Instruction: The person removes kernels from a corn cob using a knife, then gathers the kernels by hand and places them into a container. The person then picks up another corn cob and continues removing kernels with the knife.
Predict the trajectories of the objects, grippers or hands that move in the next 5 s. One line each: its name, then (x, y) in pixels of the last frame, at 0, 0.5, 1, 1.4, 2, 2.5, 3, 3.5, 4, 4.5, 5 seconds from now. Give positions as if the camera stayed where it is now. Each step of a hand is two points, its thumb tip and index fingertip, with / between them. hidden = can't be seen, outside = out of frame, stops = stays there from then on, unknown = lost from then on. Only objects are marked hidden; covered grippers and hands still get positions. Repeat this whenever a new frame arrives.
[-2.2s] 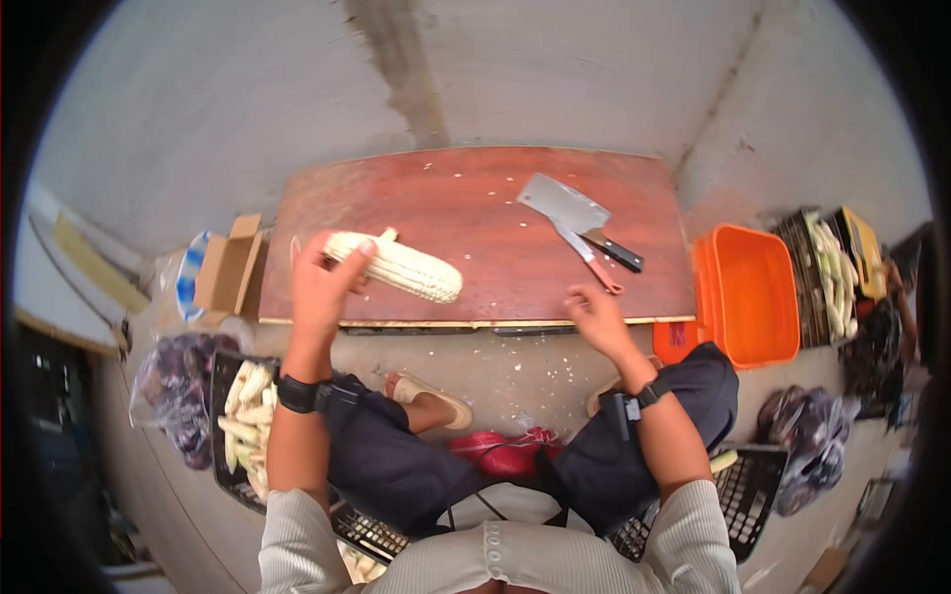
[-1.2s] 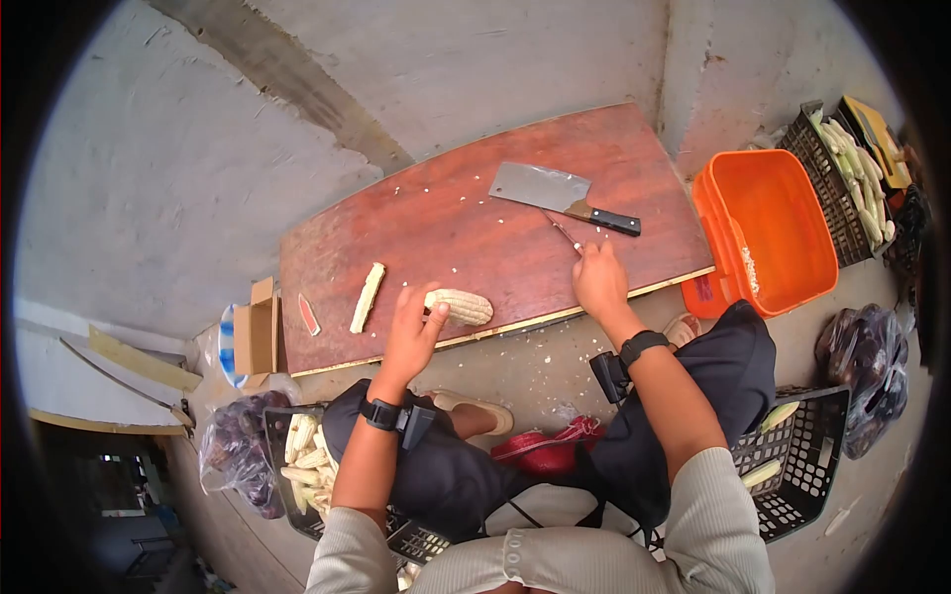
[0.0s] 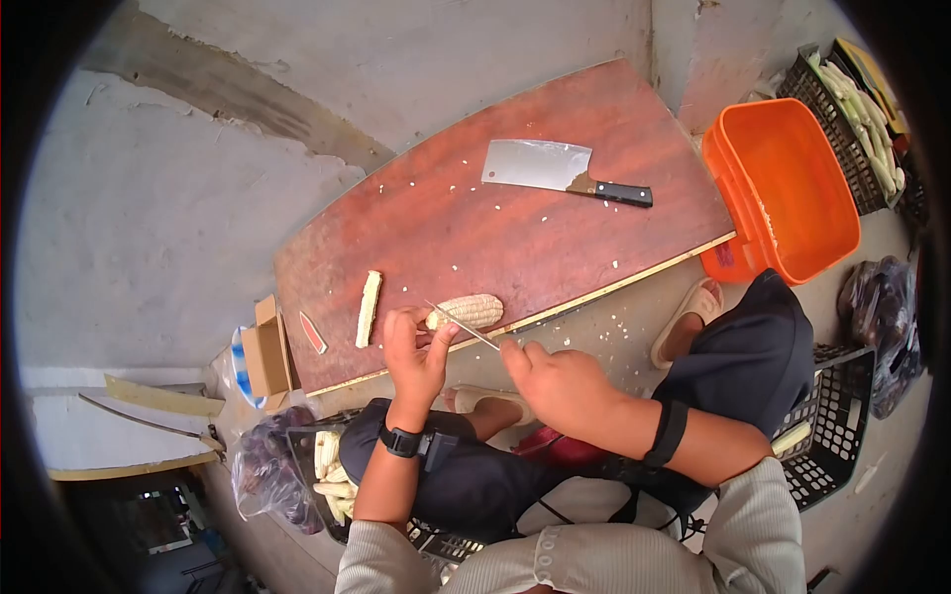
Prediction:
small pink-handled knife: (487, 342) (472, 336) (456, 322) (488, 333) (467, 312) (470, 306) (490, 316) (460, 299) (494, 326) (466, 302) (469, 304)
left hand: (454, 324)/(431, 314) (461, 333)/(437, 324) (462, 330)/(439, 325) (454, 317)/(431, 311) (461, 321)/(443, 311) (476, 320)/(459, 310) (467, 313)/(452, 300) (471, 315)/(455, 307) (448, 309)/(430, 300) (473, 322)/(462, 310) (479, 325)/(458, 306)
right hand: (532, 381)/(514, 344) (518, 376)/(506, 347) (491, 358)/(489, 334) (528, 368)/(516, 338) (503, 346)/(504, 330) (502, 338)/(504, 324) (525, 354)/(527, 336) (493, 323)/(499, 313) (532, 353)/(529, 341) (499, 329)/(502, 321) (499, 328)/(503, 320)

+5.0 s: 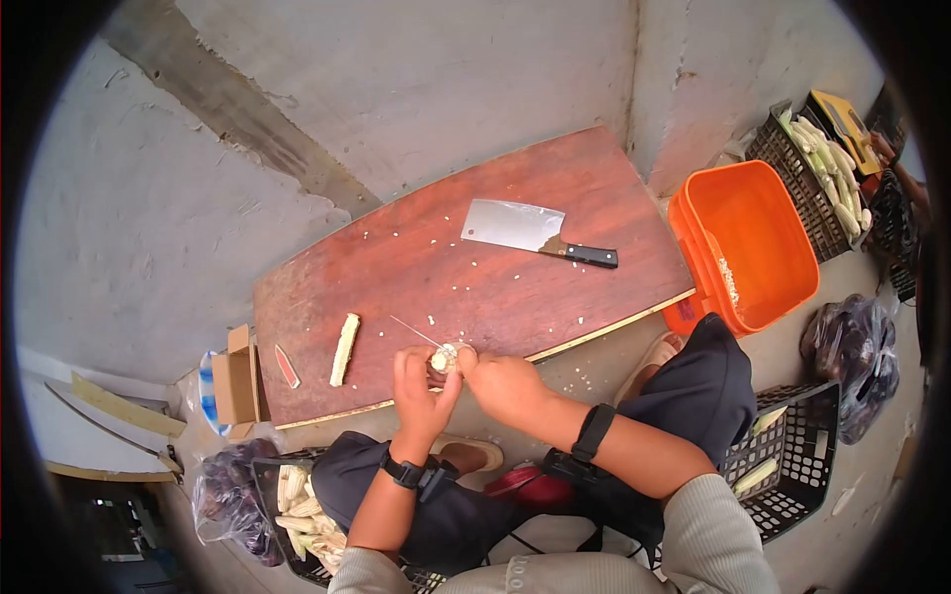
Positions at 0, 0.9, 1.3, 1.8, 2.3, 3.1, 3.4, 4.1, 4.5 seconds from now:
pale husked ear of corn: (447, 358) (452, 356) (446, 356) (445, 359) (441, 353) (443, 351) (439, 344) stops
small pink-handled knife: (449, 350) (452, 350) (448, 349) (466, 375) (457, 364) (443, 352) (459, 361) (435, 335) (438, 336)
left hand: (455, 370)/(437, 352) (460, 368)/(444, 355) (455, 365)/(434, 348) (440, 366)/(423, 357) (439, 362)/(423, 353) (443, 360)/(422, 345) (433, 353)/(415, 338) (440, 346)/(421, 334) (443, 346)/(422, 334)
right hand: (473, 374)/(477, 367) (476, 372)/(480, 366) (472, 370)/(478, 364) (493, 396)/(494, 391) (487, 388)/(487, 379) (461, 370)/(468, 369) (486, 384)/(487, 378) (456, 355)/(462, 350) (465, 361)/(471, 357)

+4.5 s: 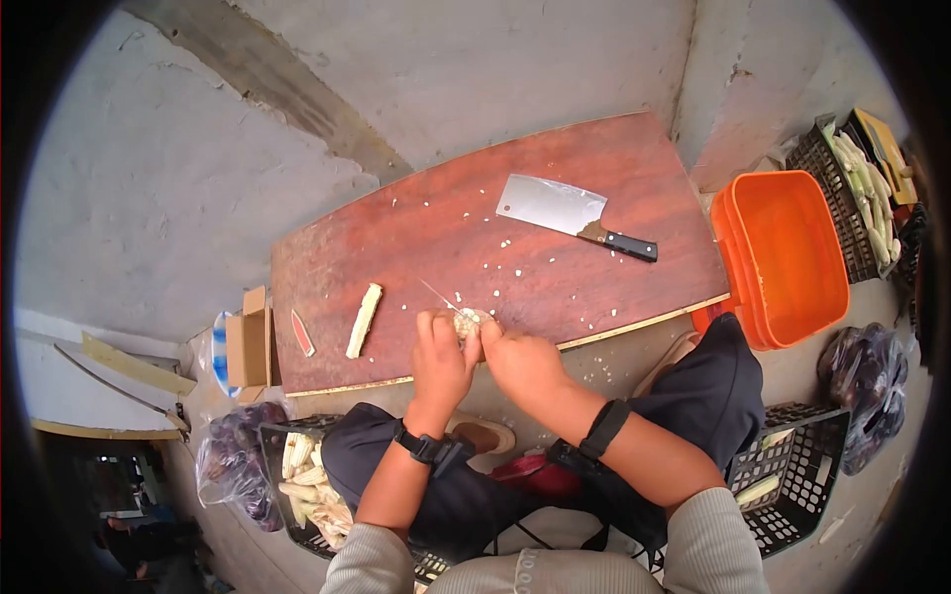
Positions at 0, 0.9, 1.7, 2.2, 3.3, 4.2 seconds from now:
small pink-handled knife: (467, 318) (466, 309) (483, 332) (467, 316) (474, 328) (490, 344)
right hand: (494, 346)/(500, 343) (484, 331)/(493, 329) (507, 358)/(511, 352) (486, 337)/(492, 332) (491, 352)/(499, 347) (514, 369)/(517, 363)

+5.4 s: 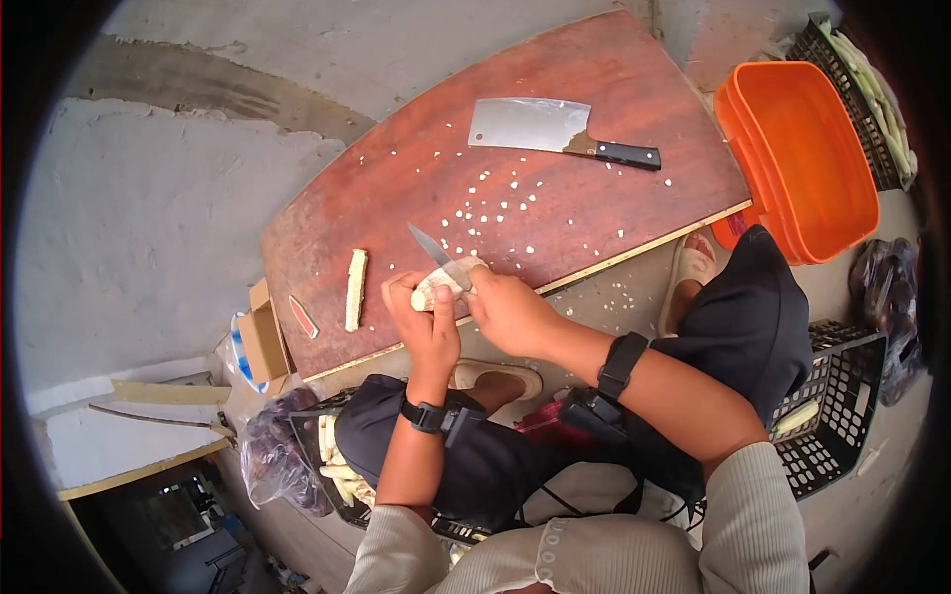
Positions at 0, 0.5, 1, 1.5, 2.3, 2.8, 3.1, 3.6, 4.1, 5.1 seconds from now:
small pink-handled knife: (462, 278) (458, 288) (475, 292) (455, 272) (485, 296) (458, 274) (475, 285) (481, 290) (455, 267) (465, 254)
left hand: (448, 285)/(424, 277) (440, 285)/(419, 286) (438, 270)/(421, 277) (459, 275)/(435, 279) (440, 273)/(421, 279) (454, 274)/(435, 282) (436, 269)/(419, 278) (433, 271)/(417, 281) (449, 271)/(432, 279) (475, 271)/(448, 279)
right hand: (470, 296)/(480, 291) (490, 322)/(492, 311) (503, 316)/(508, 309) (481, 293)/(485, 288) (511, 318)/(515, 311) (478, 292)/(485, 288) (502, 311)/(504, 300) (506, 314)/(509, 308) (481, 290)/(489, 286) (501, 295)/(508, 297)

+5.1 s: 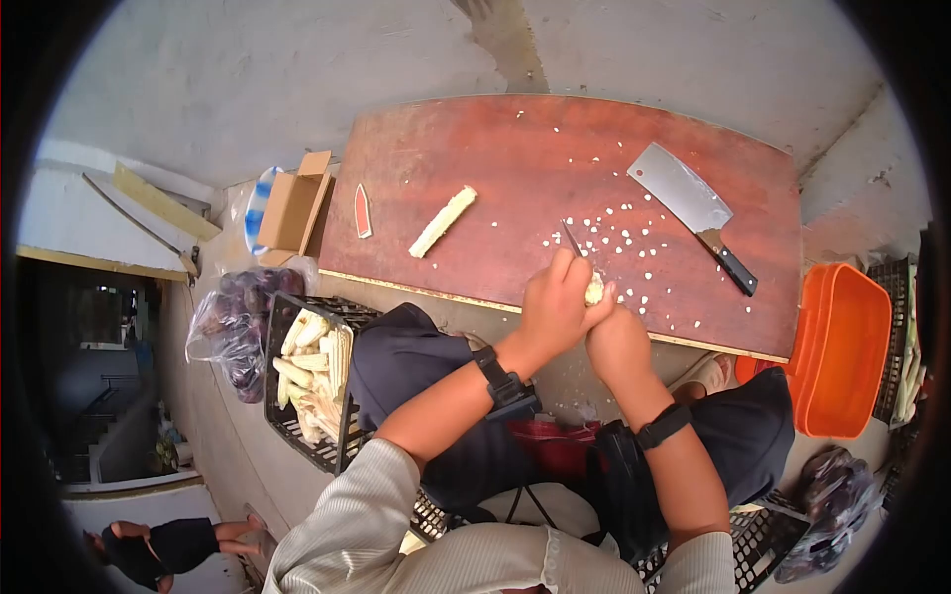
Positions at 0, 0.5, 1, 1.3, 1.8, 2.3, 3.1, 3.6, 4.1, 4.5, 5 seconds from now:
pale husked ear of corn: (593, 287) (562, 269) (573, 274) (563, 274) (558, 279) (555, 276) (564, 276) (572, 289) (572, 286) (567, 282) (575, 283)
small pink-handled knife: (585, 263) (577, 292) (574, 284) (560, 269) (573, 282) (589, 281) (581, 303) (573, 285) (585, 308) (575, 281) (590, 309)
left hand: (610, 289)/(585, 281) (568, 254)/(544, 253) (575, 267)/(551, 266) (560, 268)/(539, 267) (568, 274)/(544, 264) (557, 269)/(535, 260) (566, 269)/(542, 267) (581, 289)/(559, 280) (578, 283)/(558, 276) (579, 284)/(559, 277) (584, 277)/(562, 272)
right hand: (596, 316)/(597, 321) (585, 326)/(591, 322) (585, 317)/(589, 314) (569, 298)/(576, 297) (571, 306)/(583, 303) (589, 308)/(599, 312) (591, 336)/(596, 331) (586, 317)/(587, 312) (595, 339)/(601, 335) (589, 308)/(591, 303) (603, 340)/(604, 335)

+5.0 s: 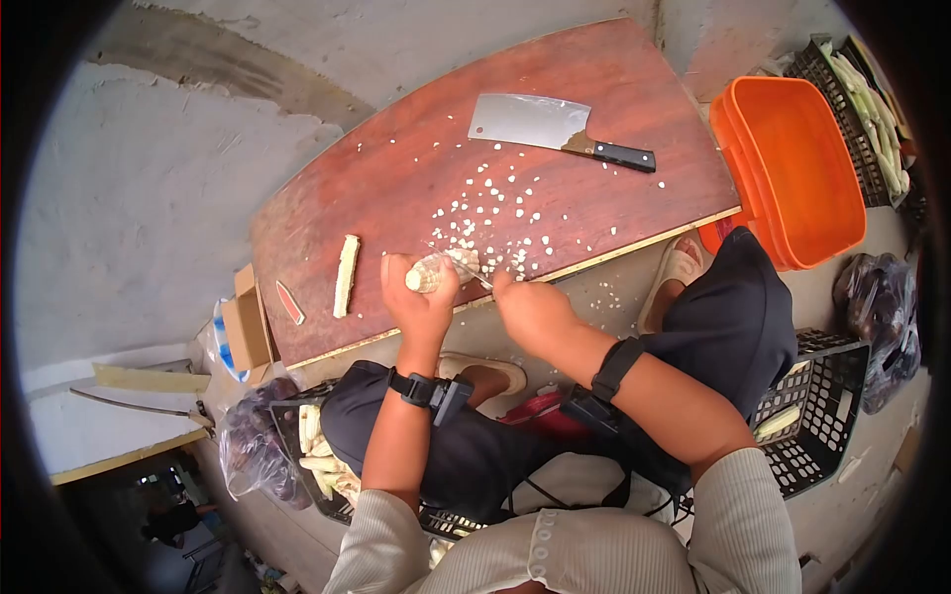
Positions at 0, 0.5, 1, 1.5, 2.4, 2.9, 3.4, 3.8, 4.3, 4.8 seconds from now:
small pink-handled knife: (484, 281) (463, 259) (479, 279) (473, 272) (481, 281) (460, 264) (483, 280) (465, 265) (474, 268) (484, 280)
left hand: (446, 260)/(423, 268) (460, 266)/(437, 267) (439, 264)/(417, 270) (443, 264)/(421, 270) (437, 270)/(417, 276) (440, 270)/(420, 275) (435, 267)/(416, 274) (445, 274)/(427, 276) (428, 275)/(411, 282) (423, 272)/(406, 281)
right hand: (512, 302)/(513, 296) (486, 278)/(489, 274) (503, 300)/(504, 291) (500, 293)/(501, 286) (504, 304)/(506, 294) (487, 282)/(487, 276) (505, 304)/(507, 297) (491, 285)/(492, 280) (490, 285)/(494, 277) (490, 298)/(502, 292)

